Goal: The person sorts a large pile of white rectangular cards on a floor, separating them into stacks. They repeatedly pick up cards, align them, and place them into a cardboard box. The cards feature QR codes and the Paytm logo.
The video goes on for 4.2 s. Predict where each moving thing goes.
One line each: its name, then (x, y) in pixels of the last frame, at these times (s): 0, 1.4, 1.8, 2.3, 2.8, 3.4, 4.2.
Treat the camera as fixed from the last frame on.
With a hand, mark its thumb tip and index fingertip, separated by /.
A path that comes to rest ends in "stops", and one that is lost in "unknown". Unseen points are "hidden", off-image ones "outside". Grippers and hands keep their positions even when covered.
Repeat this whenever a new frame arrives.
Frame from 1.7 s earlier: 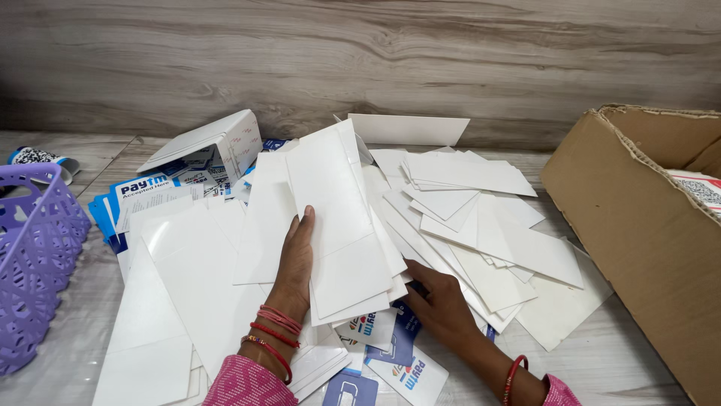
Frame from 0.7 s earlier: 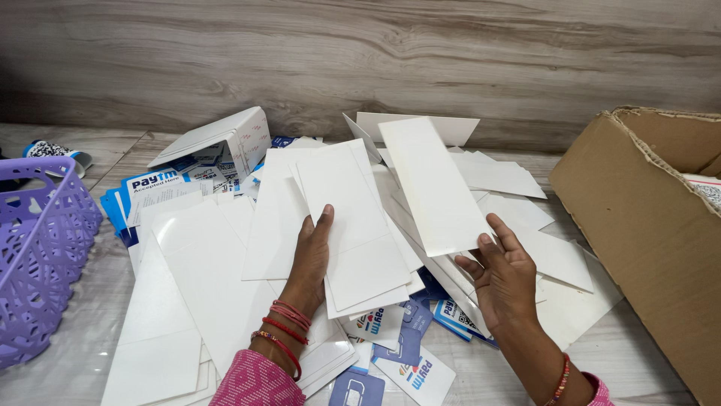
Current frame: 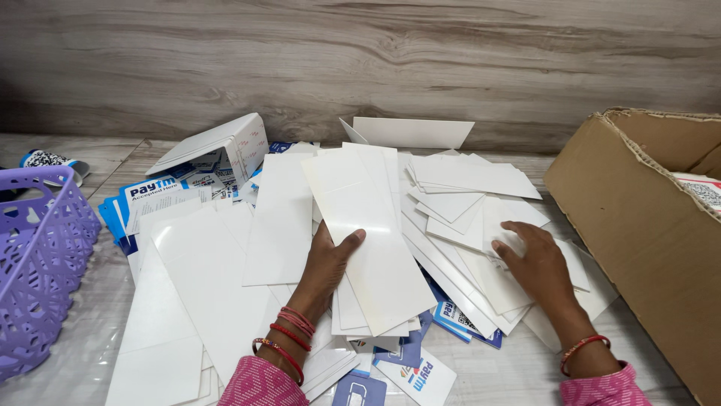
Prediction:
stack of white cards: (367, 240) (367, 235) (359, 234) (407, 270) (525, 187) (479, 212) (426, 236)
left hand: (363, 232)/(353, 215) (355, 224)/(347, 212) (347, 220)/(338, 213) (406, 255)/(390, 245) (438, 273)/(411, 226) (429, 274)/(411, 240) (403, 266)/(401, 260)
right hand: (493, 244)/(506, 226) (491, 253)/(486, 239) (565, 212)/(575, 197) (413, 283)/(419, 263) (481, 252)/(476, 238) (433, 272)/(433, 267) (427, 266)/(462, 224)

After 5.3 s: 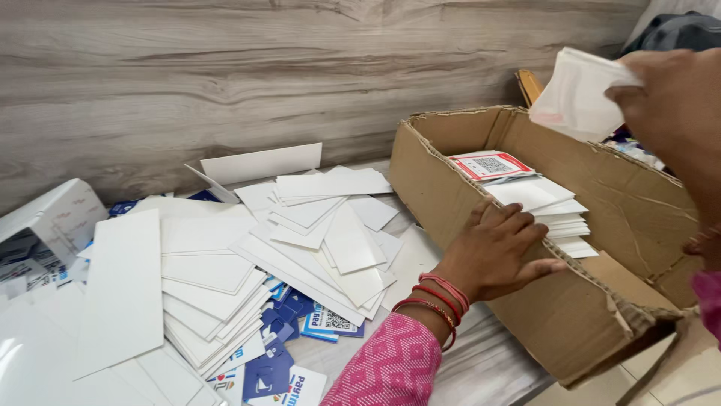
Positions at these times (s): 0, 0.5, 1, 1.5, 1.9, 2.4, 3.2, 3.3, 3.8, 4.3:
stack of white cards: (586, 96) (523, 195) (515, 196) (517, 196) (521, 201) (527, 199) (514, 192) stops
left hand: (568, 255)/(543, 223) (538, 244)/(520, 245) (529, 244)/(519, 247) (521, 240)/(510, 245) (525, 240)/(506, 245) (519, 238)/(509, 244) (448, 297)/(446, 283) (405, 293)/(404, 287) (348, 294)/(342, 288) (328, 276)/(314, 261)
right hand: (617, 98)/(622, 88) (495, 200)/(496, 184) (501, 226)/(505, 228) (470, 210)/(442, 190) (483, 223)/(444, 196) (476, 212)/(449, 197) (433, 208)/(421, 159) (441, 215)/(417, 158) (354, 240)/(361, 208) (323, 281)/(328, 240)

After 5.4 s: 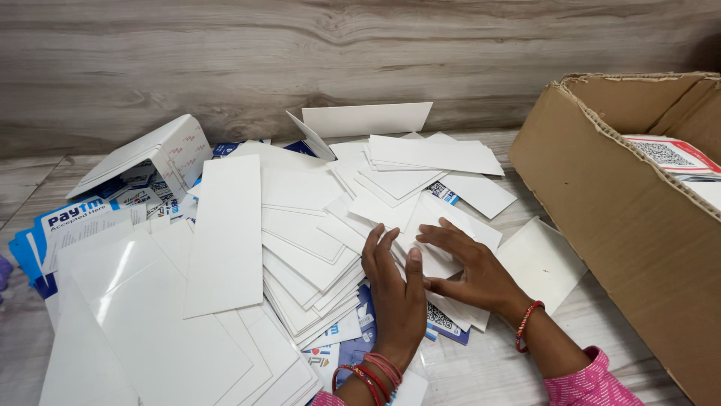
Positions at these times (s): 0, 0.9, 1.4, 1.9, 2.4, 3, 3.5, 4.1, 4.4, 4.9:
stack of white cards: hidden (372, 236) (342, 209) (350, 227) (350, 226) (349, 210) (351, 222) (372, 231) (372, 231) (366, 229)
left hand: (414, 251)/(397, 232) (378, 243)/(375, 233) (367, 238)/(368, 229) (361, 239)/(374, 254) (361, 238)/(374, 249) (366, 240)/(367, 231) (373, 239)/(371, 231) (381, 245)/(378, 238) (376, 241)/(378, 236) (369, 240)/(375, 237)
right hand: (425, 286)/(421, 237) (468, 228)/(449, 222) (423, 273)/(432, 225) (446, 306)/(430, 230) (427, 305)/(433, 234) (493, 215)/(495, 208) (480, 218)/(472, 216) (444, 264)/(438, 220) (451, 259)/(441, 225) (461, 247)/(489, 215)

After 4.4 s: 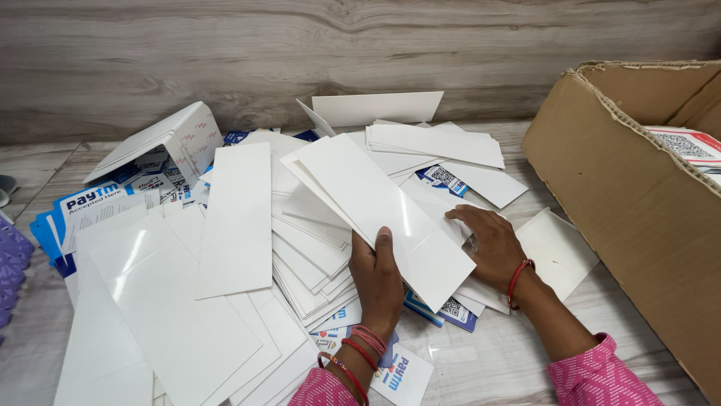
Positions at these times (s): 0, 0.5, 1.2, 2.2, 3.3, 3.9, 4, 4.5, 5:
stack of white cards: (381, 220) (375, 218) (370, 217) (364, 217) (346, 211) (373, 217) (375, 213) (386, 218) (369, 210)
left hand: (384, 230)/(386, 226) (378, 229)/(383, 226) (375, 226)/(382, 227) (371, 227)/(358, 215) (366, 225)/(353, 217) (375, 228)/(368, 222) (379, 226)/(374, 220) (389, 227)/(377, 218) (376, 221)/(372, 214)
right hand: (459, 250)/(450, 216) (470, 238)/(498, 206) (585, 189)/(582, 221) (471, 216)/(467, 225) (386, 191)/(381, 168) (424, 187)/(437, 154) (426, 179)/(435, 142) (409, 140)/(425, 122) (424, 190)/(447, 184)

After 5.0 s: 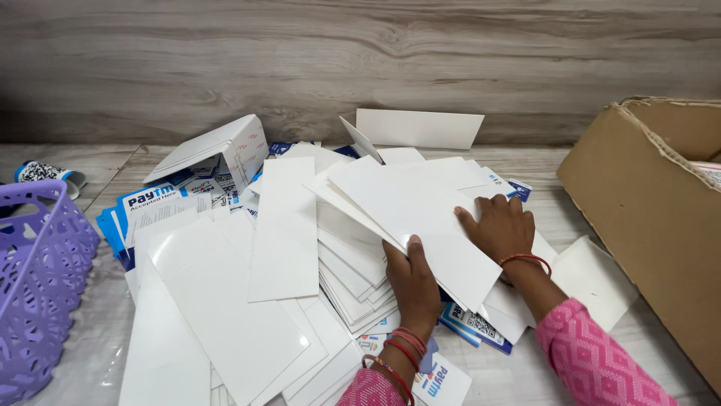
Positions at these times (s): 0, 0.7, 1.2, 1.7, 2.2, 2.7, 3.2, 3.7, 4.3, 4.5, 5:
stack of white cards: (408, 228) (426, 237) (441, 249) (431, 242) (423, 243) (421, 246) (421, 251) (425, 255) stops
left hand: (415, 239)/(409, 232) (411, 243)/(413, 228) (430, 250)/(431, 244) (414, 248)/(416, 238) (422, 243)/(404, 235) (432, 242)/(412, 231) (426, 251)/(414, 239) stops
right hand: (459, 213)/(481, 209) (479, 274)/(488, 234) (511, 222)/(512, 216) (505, 233)/(504, 224) (484, 283)/(486, 237) (496, 242)/(503, 215) (496, 243)/(497, 235) (482, 287)/(488, 243) (484, 281)/(501, 241) (486, 280)/(504, 242) (505, 246)/(521, 228)

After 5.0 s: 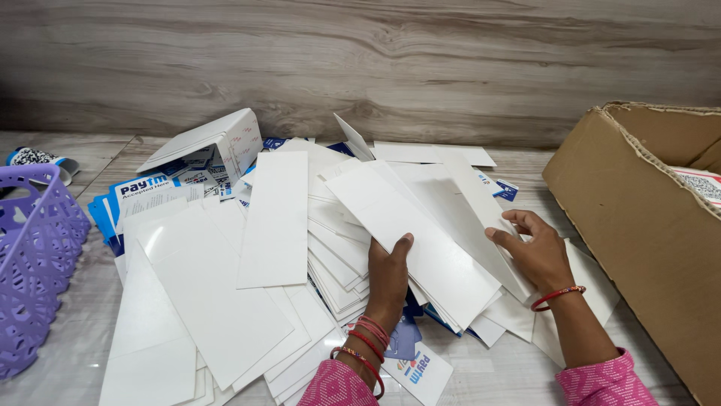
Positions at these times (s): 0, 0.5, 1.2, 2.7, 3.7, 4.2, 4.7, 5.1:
stack of white cards: (413, 242) (426, 248) (528, 169) (523, 212) (446, 208) outside outside outside
left hand: (409, 237)/(399, 226) (430, 237)/(413, 224) (456, 258)/(436, 222) (452, 256)/(434, 245) (421, 226)/(437, 237) outside outside outside
right hand: (489, 235)/(504, 219) (449, 254)/(457, 225) (518, 218)/(510, 200) (448, 260)/(449, 242) (465, 262)/(446, 237) outside (712, 225)/(719, 221) (689, 258)/(678, 219)

